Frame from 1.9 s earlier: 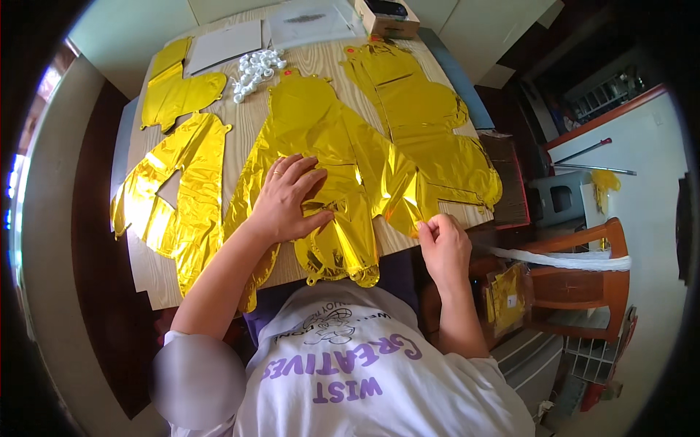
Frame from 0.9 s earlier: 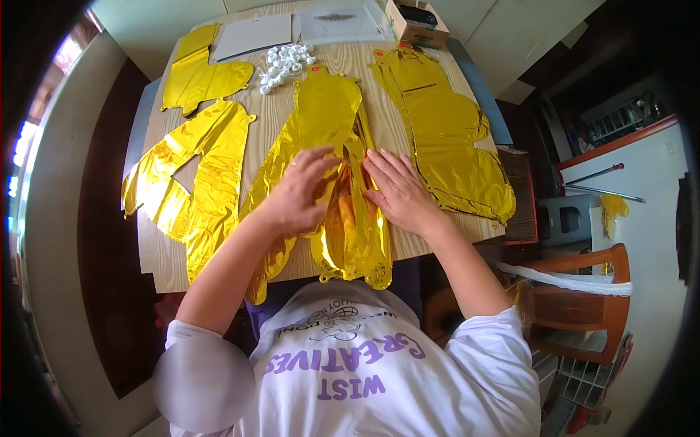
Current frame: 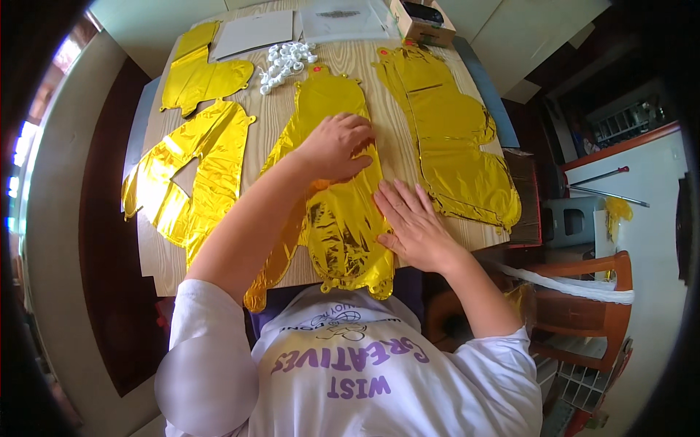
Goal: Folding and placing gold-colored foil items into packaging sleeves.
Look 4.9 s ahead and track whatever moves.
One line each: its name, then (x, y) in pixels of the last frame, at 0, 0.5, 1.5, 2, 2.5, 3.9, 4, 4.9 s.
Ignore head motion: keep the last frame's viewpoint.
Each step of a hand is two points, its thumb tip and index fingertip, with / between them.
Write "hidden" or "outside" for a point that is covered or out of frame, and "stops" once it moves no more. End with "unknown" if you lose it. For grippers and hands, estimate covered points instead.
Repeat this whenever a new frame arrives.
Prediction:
left hand: (366, 159)/(372, 133) (308, 165)/(303, 149) (336, 261)/(336, 238) (327, 226)/(330, 190) (310, 187)/(313, 156) (328, 188)/(318, 157) (330, 188)/(320, 156) (342, 185)/(325, 140)
right hand: (380, 236)/(380, 192) (379, 228)/(380, 186) (371, 189)/(366, 162) (372, 187)/(367, 162) (323, 242)/(320, 224) (324, 241)/(319, 217) (330, 198)/(328, 187) (257, 46)/(260, 49)

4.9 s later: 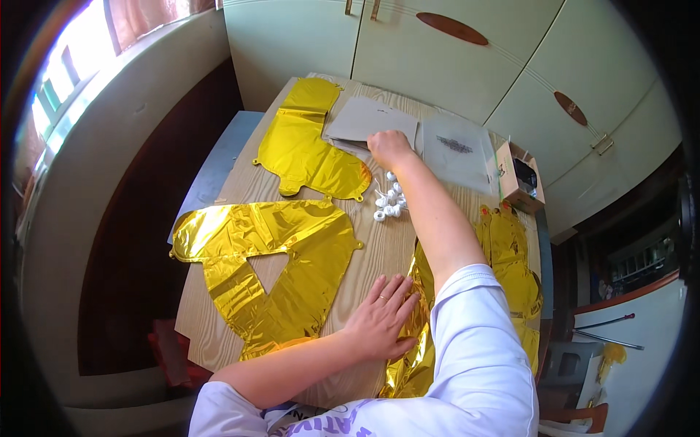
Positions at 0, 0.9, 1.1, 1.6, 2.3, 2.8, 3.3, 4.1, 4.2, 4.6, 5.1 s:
gold foil letter balloon: (419, 317) (423, 346) (425, 347) (417, 374) (415, 372) (416, 375) (423, 353) (420, 353) (420, 356) (424, 365) (425, 369)
printed FALL packaging card: (374, 122) (419, 358) (420, 349) (415, 375) (421, 374) (420, 379) (420, 374) (415, 375) (416, 379) (421, 391) (425, 400)
left hand: (416, 338)/(416, 293) (375, 358)/(394, 344) (376, 347)/(393, 335) (374, 371)/(392, 361) (356, 404)/(386, 388) (358, 403)/(384, 388) (370, 389)/(370, 390) (366, 407)/(401, 392) (369, 409)/(401, 395) (374, 414)/(398, 404) (371, 409)/(388, 403)
right hand: (375, 145)/(375, 149) (444, 407)/(439, 395) (431, 412)/(433, 398) (419, 433)/(415, 425) (439, 405)/(444, 396) (438, 405)/(445, 394) (439, 391)/(450, 386) (436, 406)/(446, 397) (411, 421)/(423, 409) (413, 414)/(417, 406) (414, 406)/(419, 399)

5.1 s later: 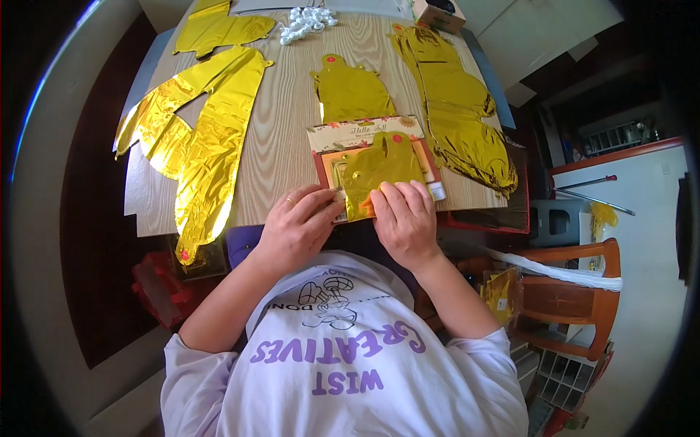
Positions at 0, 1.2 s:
gold foil letter balloon: (370, 147) (366, 169)
printed FALL packaging card: (373, 164) (368, 188)
left hand: (328, 220)/(341, 200) (353, 260)/(353, 215)
right hand: (378, 207)/(379, 192) (440, 228)/(442, 222)

